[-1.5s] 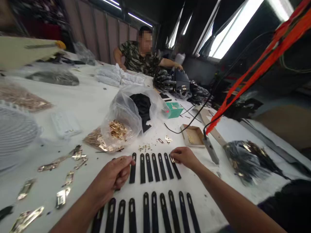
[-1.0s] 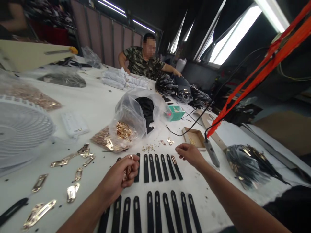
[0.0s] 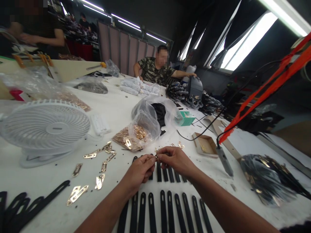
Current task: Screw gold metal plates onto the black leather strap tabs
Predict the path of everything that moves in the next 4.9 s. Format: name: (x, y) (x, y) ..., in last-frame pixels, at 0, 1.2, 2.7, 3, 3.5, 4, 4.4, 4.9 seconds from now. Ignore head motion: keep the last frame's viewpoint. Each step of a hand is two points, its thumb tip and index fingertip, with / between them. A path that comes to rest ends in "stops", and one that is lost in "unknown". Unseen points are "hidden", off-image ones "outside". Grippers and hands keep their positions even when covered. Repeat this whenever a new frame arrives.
gold slotted metal plate: (156, 157) (181, 159) hidden hidden hidden (180, 163) stops
gold slotted metal plate: hidden hidden (155, 164) (158, 159) (159, 161) (169, 154) (175, 161) (175, 162)
left hand: (157, 157)/(154, 164) (159, 158)/(158, 165) (158, 165)/(160, 160) (158, 160)/(158, 163) (159, 158)/(157, 165) stops
right hand: (158, 157)/(157, 157) (182, 156)/(180, 158) (158, 167)/(151, 164) (162, 159)/(160, 162) (160, 167)/(160, 171) (170, 153)/(169, 155) (176, 158)/(175, 161) (175, 157)/(176, 160)

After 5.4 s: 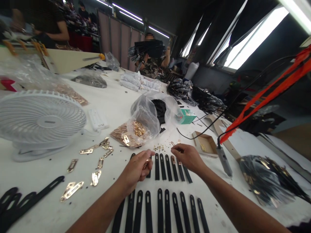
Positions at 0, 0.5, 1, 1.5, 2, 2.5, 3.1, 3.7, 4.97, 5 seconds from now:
gold slotted metal plate: hidden hidden (155, 156) (154, 157) (169, 156) (167, 159) (167, 159) (167, 159) hidden hidden
left hand: (152, 150)/(154, 155) (151, 149)/(155, 162) (157, 156)/(152, 164) (155, 155)/(150, 166) (155, 155)/(149, 165) (155, 155)/(149, 165) (155, 155)/(149, 165) (156, 155)/(150, 165) (157, 157)/(152, 164) (156, 156)/(153, 163)
right hand: (172, 150)/(171, 153) (153, 166)/(148, 168) (158, 157)/(158, 161) (156, 162)/(151, 160) (170, 154)/(170, 158) (169, 155)/(168, 157) (166, 162)/(167, 160) (167, 162)/(168, 157) (157, 160)/(154, 159) (157, 160)/(154, 157)

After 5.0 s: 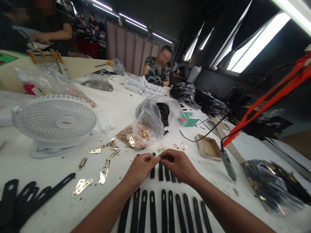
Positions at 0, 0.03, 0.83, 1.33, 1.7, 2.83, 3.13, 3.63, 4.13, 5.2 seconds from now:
gold slotted metal plate: (160, 159) (160, 159) (166, 160) (165, 159) (165, 160) (163, 162) stops
left hand: (161, 157)/(157, 164) (161, 157)/(157, 163) (158, 155)/(157, 163) (159, 155)/(157, 163) (157, 154)/(154, 164) (159, 154)/(155, 164) (155, 152)/(155, 159) (156, 153)/(155, 159) (154, 152)/(154, 159) (151, 148)/(153, 158)
right hand: (161, 161)/(158, 159) (161, 160)/(158, 158) (169, 157)/(165, 159) (167, 156)/(164, 156) (167, 154)/(165, 154) (160, 154)/(157, 153) (164, 153)/(163, 157) (163, 155)/(162, 158) (163, 156)/(161, 157) (155, 154)/(158, 158)

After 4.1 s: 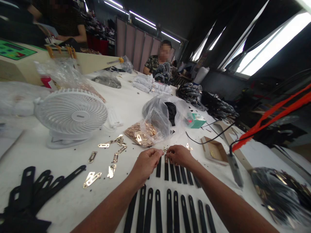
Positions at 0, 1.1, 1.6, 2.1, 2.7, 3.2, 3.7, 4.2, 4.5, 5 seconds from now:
gold slotted metal plate: hidden (161, 151) (163, 154) (163, 152) (160, 156) stops
gold slotted metal plate: hidden hidden hidden hidden hidden hidden hidden (154, 154) (159, 149) (152, 157)
left hand: (163, 150)/(162, 157) (160, 147)/(161, 156) (164, 150)/(160, 158) (159, 145)/(155, 156) (159, 144)/(157, 151) (158, 144)/(157, 152) (153, 140)/(156, 145) (154, 141)/(160, 146) (156, 144)/(156, 152) (145, 137)/(146, 140)
right hand: (169, 155)/(167, 156) (164, 153)/(166, 157) (165, 154)/(161, 148) (166, 151)/(165, 153) (162, 153)/(162, 156) (161, 153)/(161, 154) (165, 145)/(164, 148) (157, 156)/(157, 159) (164, 148)/(166, 152) (156, 153)/(155, 155)

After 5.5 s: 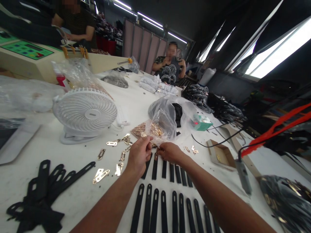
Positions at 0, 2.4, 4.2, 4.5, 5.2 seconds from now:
left hand: (153, 137)/(153, 139) outside unknown
right hand: (158, 152)/(158, 154) outside unknown

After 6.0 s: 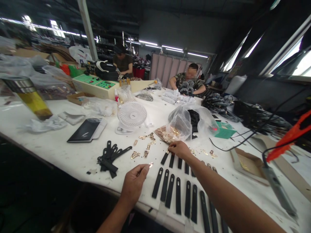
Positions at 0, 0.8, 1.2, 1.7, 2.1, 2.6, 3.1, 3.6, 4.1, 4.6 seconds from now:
handful of gold metal plates: hidden hidden hidden hidden hidden (146, 203) (157, 221) hidden hidden hidden
gold slotted metal plate: (151, 165) (157, 167) (159, 170) (161, 172) (161, 172) (162, 173) stops
gold slotted metal plate: hidden hidden hidden hidden hidden hidden hidden (171, 193) (181, 174) (173, 181)
left hand: (150, 165)/(151, 167) (157, 173)/(155, 163) (155, 170)/(154, 166) (155, 170)/(154, 168) (153, 168)/(153, 167) (137, 176)/(150, 166) (154, 185)/(164, 177) (174, 196)/(170, 211) (160, 173)/(160, 178) (157, 172)/(157, 178)
right hand: (171, 148)/(170, 150) (162, 164)/(163, 168) unknown

